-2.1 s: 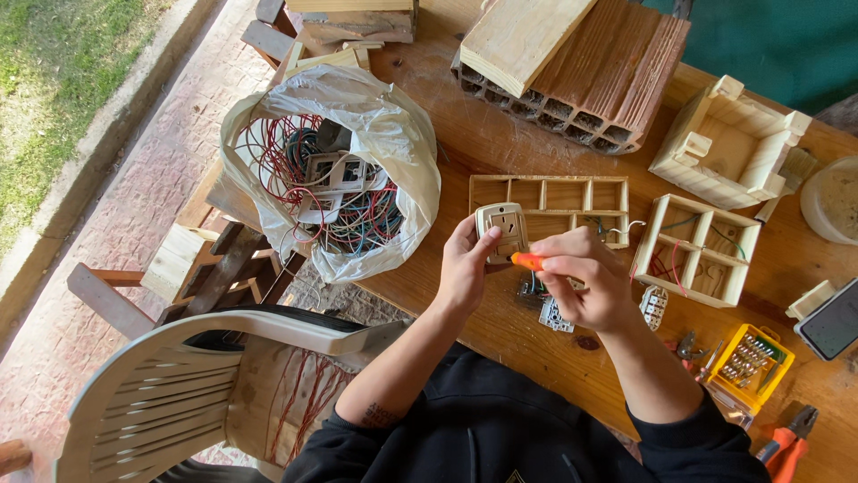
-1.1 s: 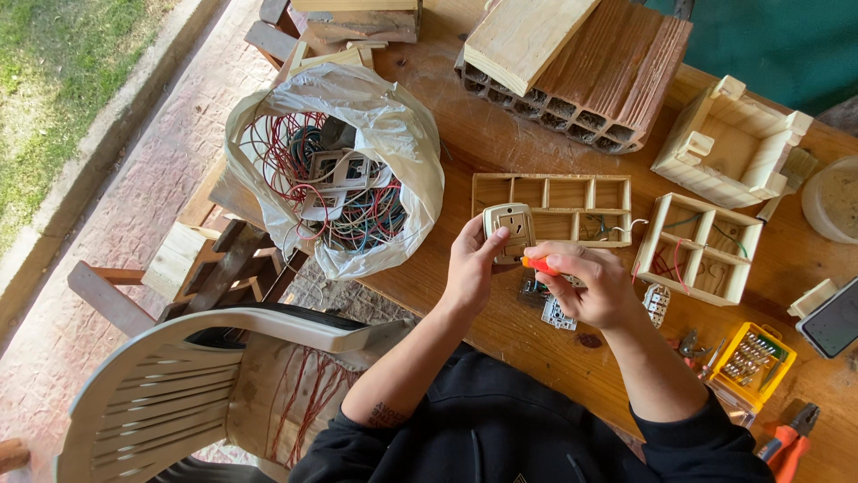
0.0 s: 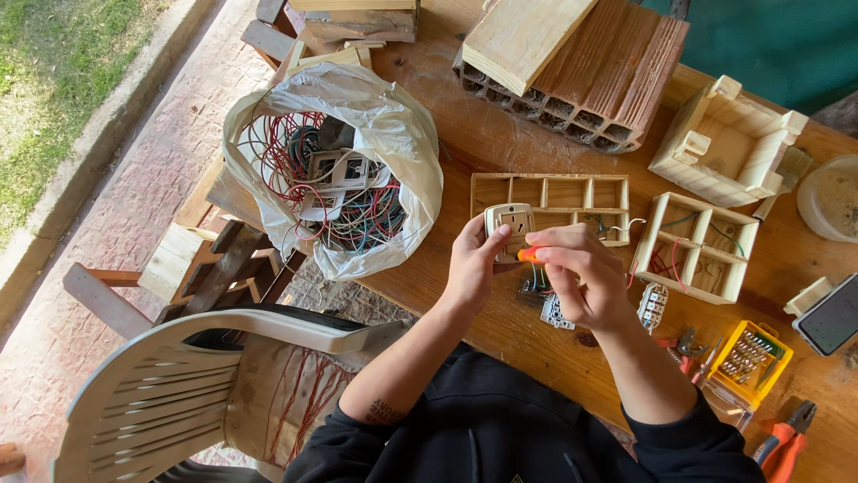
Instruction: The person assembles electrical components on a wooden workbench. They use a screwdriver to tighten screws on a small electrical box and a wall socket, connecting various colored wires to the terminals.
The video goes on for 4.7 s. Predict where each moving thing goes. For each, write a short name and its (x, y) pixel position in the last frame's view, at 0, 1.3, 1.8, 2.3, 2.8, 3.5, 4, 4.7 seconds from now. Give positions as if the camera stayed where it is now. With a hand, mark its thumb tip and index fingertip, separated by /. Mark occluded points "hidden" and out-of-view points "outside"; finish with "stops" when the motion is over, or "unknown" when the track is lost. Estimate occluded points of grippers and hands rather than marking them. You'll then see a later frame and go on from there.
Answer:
orange screwdriver: (531, 255) (557, 237) (521, 230) (516, 225) (523, 242) (531, 260) (541, 263) (535, 248)
cream wall socket base: (508, 228) (500, 231) (480, 224) (484, 217) (489, 227) (502, 234) (504, 232) (498, 226)
beige socket faceplate: (513, 231) (504, 233) (485, 225) (489, 218) (494, 228) (507, 236) (509, 235) (503, 229)
left hand: (510, 223)/(501, 210) (500, 224)/(492, 212) (480, 215)/(472, 209) (481, 209)/(475, 203) (487, 220)/(478, 211) (505, 228)/(495, 216) (507, 227)/(495, 214) (499, 223)/(491, 210)
right hand: (541, 264)/(530, 257) (547, 240)/(562, 214) (507, 234)/(520, 215) (500, 230)/(511, 209) (509, 249)/(516, 227) (533, 278)/(536, 253) (541, 272)/(543, 250) (537, 258)/(540, 239)

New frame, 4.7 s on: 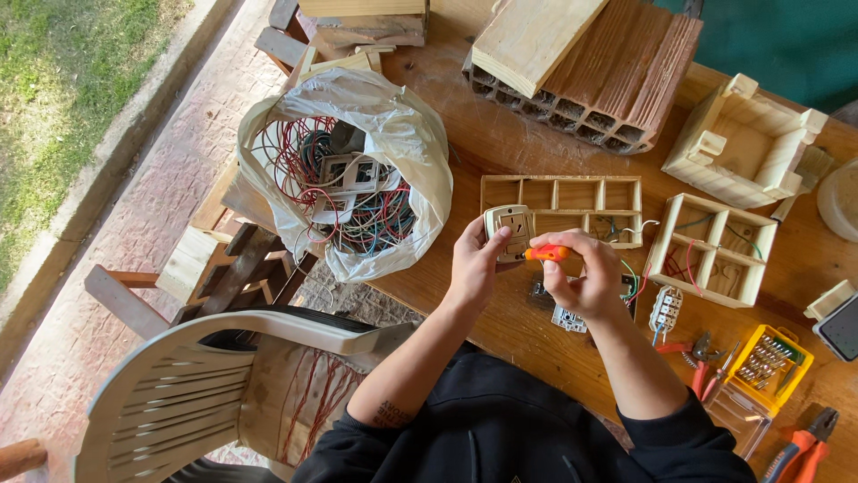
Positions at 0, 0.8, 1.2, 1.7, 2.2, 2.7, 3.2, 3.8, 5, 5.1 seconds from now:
orange screwdriver: (546, 252) (543, 240) (584, 253) (615, 260) (625, 265) (611, 237) (598, 222) (547, 207) (589, 221) (571, 232)
cream wall socket base: (508, 229) (513, 219) (546, 198) (571, 197) (582, 204) (556, 212) (530, 202) (493, 186) (526, 212) (538, 221)
beige socket faceplate: (513, 232) (519, 222) (554, 204) (577, 200) (591, 207) (570, 213) (546, 204) (505, 188) (533, 210) (545, 217)
left hand: (509, 227)/(500, 213) (515, 214)/(507, 201) (559, 201)/(540, 169) (572, 195)/(559, 166) (588, 203)/(573, 174) (575, 208)/(552, 191) (552, 204)/(521, 194) (510, 189)/(487, 180) (501, 192)/(524, 184) (515, 207)/(535, 196)
right hand: (547, 262)/(551, 242) (555, 246)/(549, 234) (586, 283)/(600, 264) (612, 297)/(625, 276) (630, 296)/(635, 283) (589, 242)/(601, 226) (587, 225)/(592, 218) (542, 200)/(546, 204) (575, 227)/(571, 223) (547, 232)/(566, 217)

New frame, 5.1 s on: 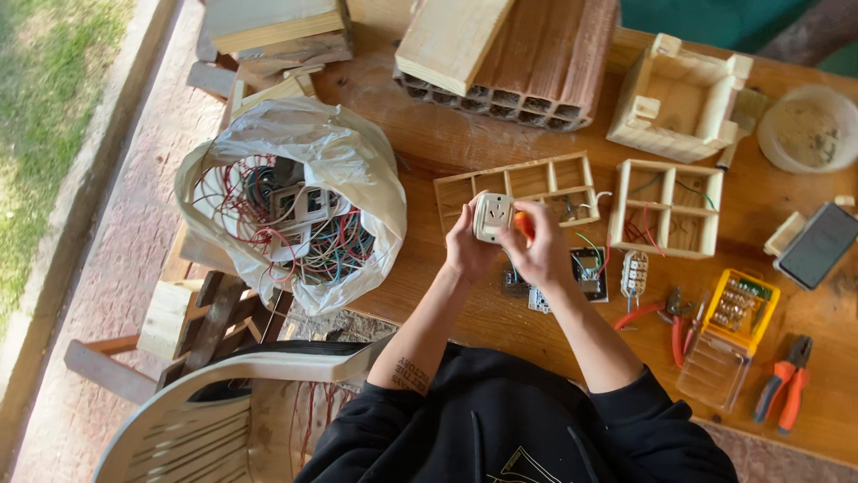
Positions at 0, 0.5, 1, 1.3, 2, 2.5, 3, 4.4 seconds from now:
orange screwdriver: (523, 223) (595, 285) (607, 297) (614, 304) (630, 320) (749, 389) (769, 407) (772, 378)
cream wall socket base: (491, 217) (583, 254) (602, 275) (601, 284) (589, 314) (650, 343) (688, 363) (679, 346)
beige socket faceplate: (496, 212) (518, 251) (473, 283) (491, 277) (491, 288) stops
left hand: (467, 207)/(484, 192) (501, 235)/(519, 225) (475, 279)/(468, 266) (504, 279)/(493, 257) (595, 320)/(587, 278) (657, 358)/(655, 308) (698, 380)/(686, 327) (691, 360)/(678, 308)
right hand: (499, 228)/(516, 208) (599, 258)/(591, 250) (633, 271)/(596, 275) (636, 279)/(589, 269) (621, 314)/(605, 309) (750, 391)/(751, 378) (747, 406)/(758, 391) (773, 396)/(783, 386)

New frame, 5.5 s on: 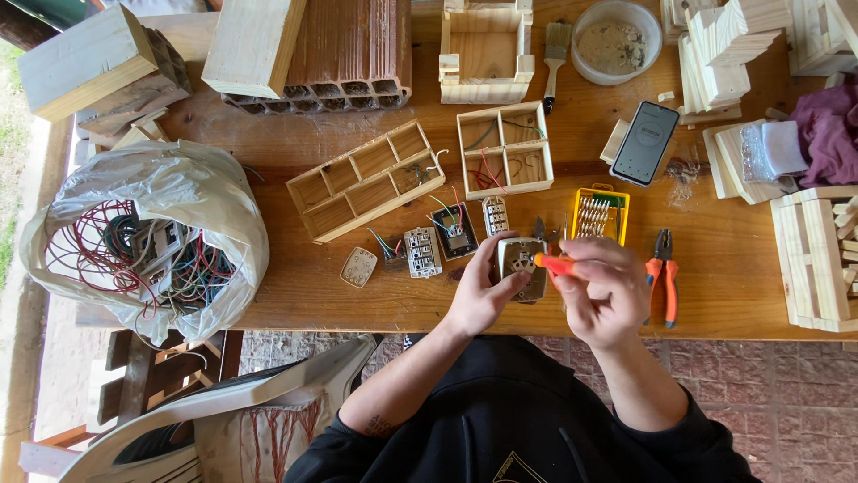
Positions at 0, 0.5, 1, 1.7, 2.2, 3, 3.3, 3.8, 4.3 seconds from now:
orange screwdriver: (556, 264) (579, 263) (585, 257) (582, 253) (581, 254) (558, 233) (558, 235) (558, 232) (559, 223)
cream wall socket base: (521, 267) (536, 263) (532, 254) (528, 249) (528, 248) (520, 241) (518, 239) stops
left hand: (530, 276)/(519, 234) (546, 271)/(531, 229) (539, 260)/(523, 222) (535, 256)/(519, 217) (537, 254)/(521, 216) (528, 247)/(512, 208) (528, 245)/(511, 204) stops
right hand: (563, 277)/(576, 268) (576, 271)/(592, 256) (581, 268)/(602, 252) (572, 261)/(611, 257) (564, 256)/(609, 254) (575, 251)/(572, 232) (568, 247)/(582, 234) (559, 244)/(576, 228) (575, 233)/(578, 221)

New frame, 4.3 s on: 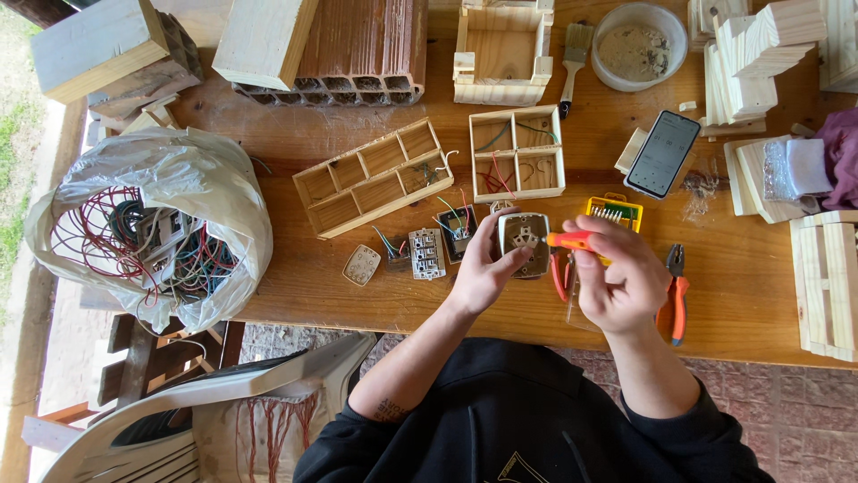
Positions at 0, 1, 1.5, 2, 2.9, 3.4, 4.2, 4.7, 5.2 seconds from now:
orange screwdriver: (568, 240) (552, 253) (547, 242) (551, 230) (580, 230) (546, 229) (526, 218) hidden hidden
cream wall socket base: (524, 244) (526, 244) (523, 241) (523, 237) (505, 224) (480, 218) (495, 221) (493, 228) (502, 263)
left hand: (531, 251)/(517, 207) (533, 251)/(521, 208) (531, 246)/(518, 205) (531, 244)/(517, 202) (515, 228)/(498, 193) (475, 216)/(470, 193) (493, 224)/(490, 197) (491, 225)/(486, 199) (498, 257)/(516, 229)
right hand: (585, 251)/(588, 239) (554, 266)/(572, 255) (573, 252)/(559, 245) (576, 240)/(568, 230) (593, 241)/(615, 233) (560, 230)/(563, 230) (519, 235)/(511, 233) (519, 237)/(520, 235) (521, 226)/(519, 226)

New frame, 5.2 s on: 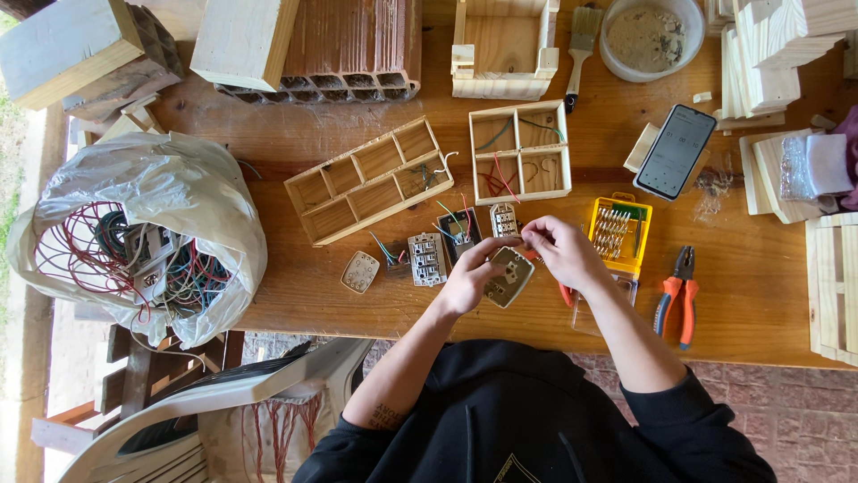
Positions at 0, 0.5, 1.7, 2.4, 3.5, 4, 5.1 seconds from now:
cream wall socket base: (507, 276) (493, 273) (495, 280) (504, 281) (481, 249) (480, 230) (498, 234)
short green wire: (550, 127) (550, 127) (550, 127) (550, 127) (550, 127) (553, 125) (578, 180)
left hand: (503, 271)/(522, 241) (490, 269)/(509, 242) (491, 274)/(509, 246) (497, 277)/(507, 224) (484, 252)/(480, 211) (482, 231)/(482, 195) (499, 246)/(491, 198)
right hand: (526, 236)/(524, 234) (527, 227)/(528, 217) (546, 247)/(540, 239) (539, 247)/(537, 233) (536, 248)/(547, 246) (552, 150)/(557, 152) (578, 174)/(566, 171)

